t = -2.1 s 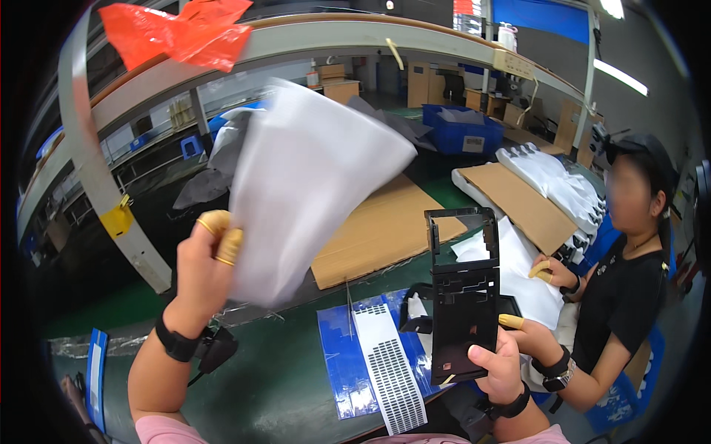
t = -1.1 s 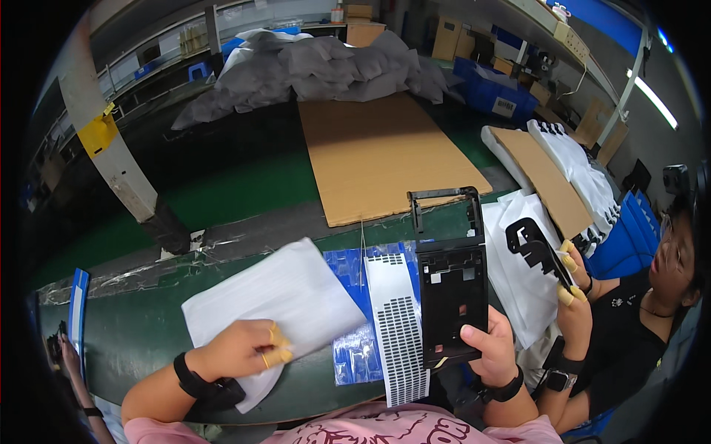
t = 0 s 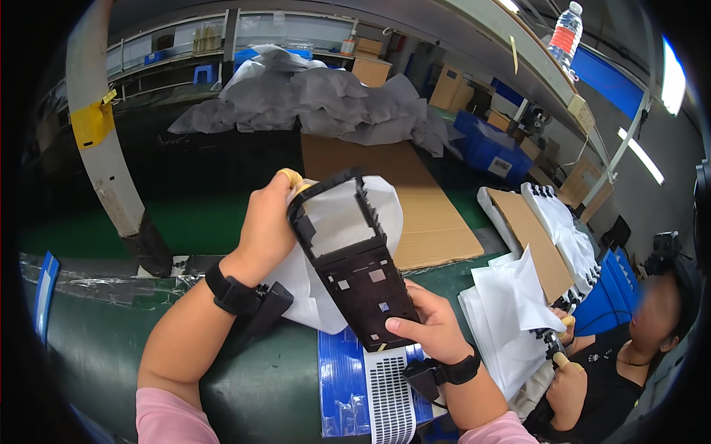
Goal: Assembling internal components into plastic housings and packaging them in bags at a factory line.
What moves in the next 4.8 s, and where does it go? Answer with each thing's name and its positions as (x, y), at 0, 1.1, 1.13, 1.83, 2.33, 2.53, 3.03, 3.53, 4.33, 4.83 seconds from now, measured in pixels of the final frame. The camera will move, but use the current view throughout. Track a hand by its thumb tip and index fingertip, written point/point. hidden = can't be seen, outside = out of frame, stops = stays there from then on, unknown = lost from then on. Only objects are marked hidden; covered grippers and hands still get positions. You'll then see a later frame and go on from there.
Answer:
white foam bag: (328, 250) (398, 221) (400, 220) (396, 247) (259, 213) (249, 200) (294, 245) (253, 211) (360, 221) (362, 153)
black plastic housing: (353, 264) (426, 299) (425, 298) (378, 250) (268, 167) hidden hidden hidden hidden hidden
left hand: (306, 194)/(301, 190) (384, 314)/(399, 290) (383, 313)/(399, 288) (345, 263)/(358, 233) (191, 124)/(197, 98) (166, 111)/(173, 81) (195, 161)/(209, 102) (153, 103)/(170, 71) (289, 211)/(306, 179) (252, 167)/(271, 165)
right hand: (390, 320)/(383, 293) (431, 277)/(423, 261) (432, 276)/(423, 260) (397, 283)/(369, 265) (359, 220)/(357, 213) (360, 254)/(357, 244) (422, 318)/(456, 269) (434, 246)/(434, 220) (472, 144)/(471, 107) (455, 319)/(434, 240)

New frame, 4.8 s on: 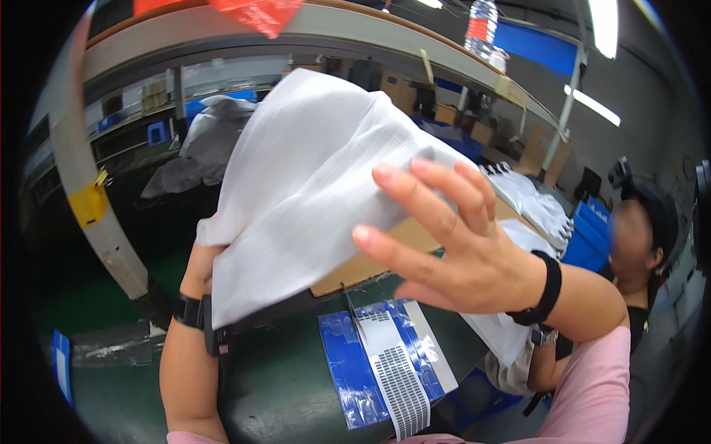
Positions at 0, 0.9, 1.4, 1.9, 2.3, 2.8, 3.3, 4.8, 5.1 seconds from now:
white foam bag: (317, 183) outside (591, 370) (507, 436) (421, 415) (320, 229) (249, 157) hidden hidden
left hand: (231, 216)/(245, 211) outside outside/(591, 394) outside/(482, 425) (371, 423)/(389, 388) (232, 395)/(247, 386) (244, 409)/(267, 400) (283, 403)/(302, 387) (331, 426)/(348, 416)
right hand: (417, 292)/(369, 235) outside (549, 434)/(559, 421) outside/(505, 431) (475, 436)/(447, 403) (336, 223)/(325, 219) (244, 148)/(249, 156) (465, 430)/(430, 440) (357, 319)/(370, 310)

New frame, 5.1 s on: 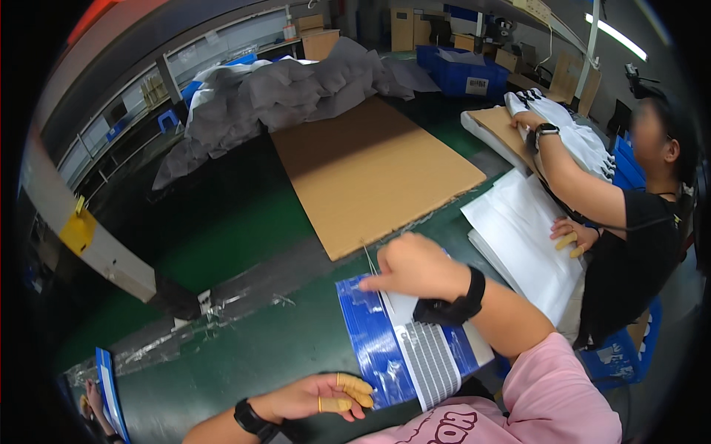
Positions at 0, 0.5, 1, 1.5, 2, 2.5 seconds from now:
metal tweezers: (370, 264) (360, 266) (398, 206) (419, 209) (424, 206) (411, 212)
right hand: (376, 283)/(391, 270) (362, 287)/(382, 286) (398, 215)/(397, 212) (397, 209)/(395, 205) (401, 207)/(401, 210) (396, 212)/(397, 216)

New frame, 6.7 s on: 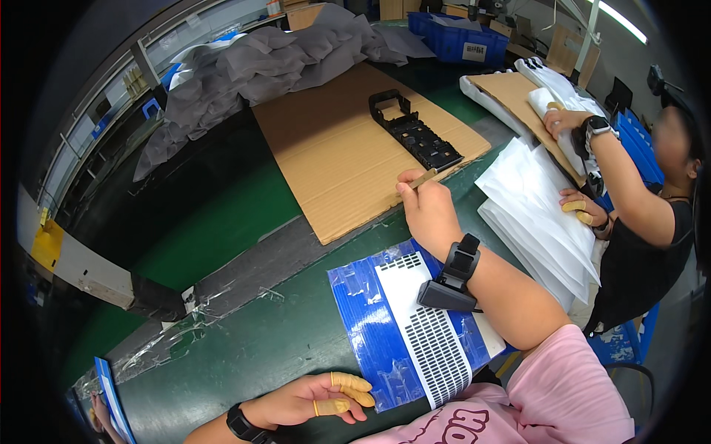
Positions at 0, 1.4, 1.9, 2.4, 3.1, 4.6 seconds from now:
metal tweezers: (418, 182) (420, 179) (413, 179) (408, 178) (436, 169) (460, 151)
black plastic housing: (414, 132) (414, 132) (414, 132) (414, 132) (414, 132) (397, 121)
right hand: (404, 185)/(404, 181) (405, 183)/(403, 184) (399, 184)/(402, 187) (399, 185)/(402, 186) (417, 173)/(416, 175) (449, 139)/(426, 146)

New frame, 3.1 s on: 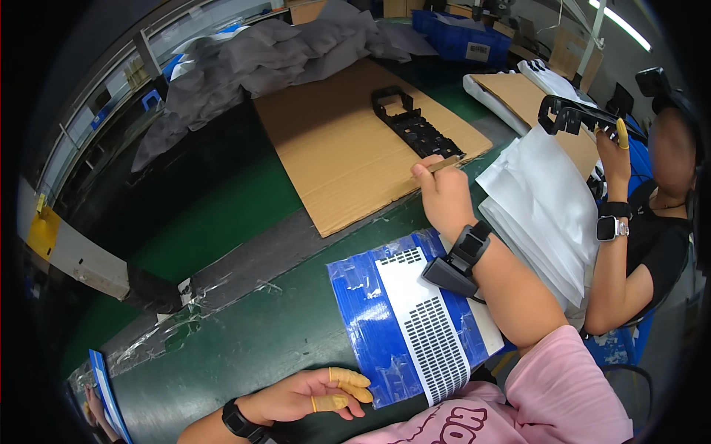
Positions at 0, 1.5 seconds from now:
metal tweezers: (438, 165) (464, 147)
black plastic housing: (417, 127) (400, 117)
left hand: (345, 401)/(369, 383) (359, 117)/(350, 122)
right hand: (419, 169)/(418, 171) (454, 135)/(431, 141)

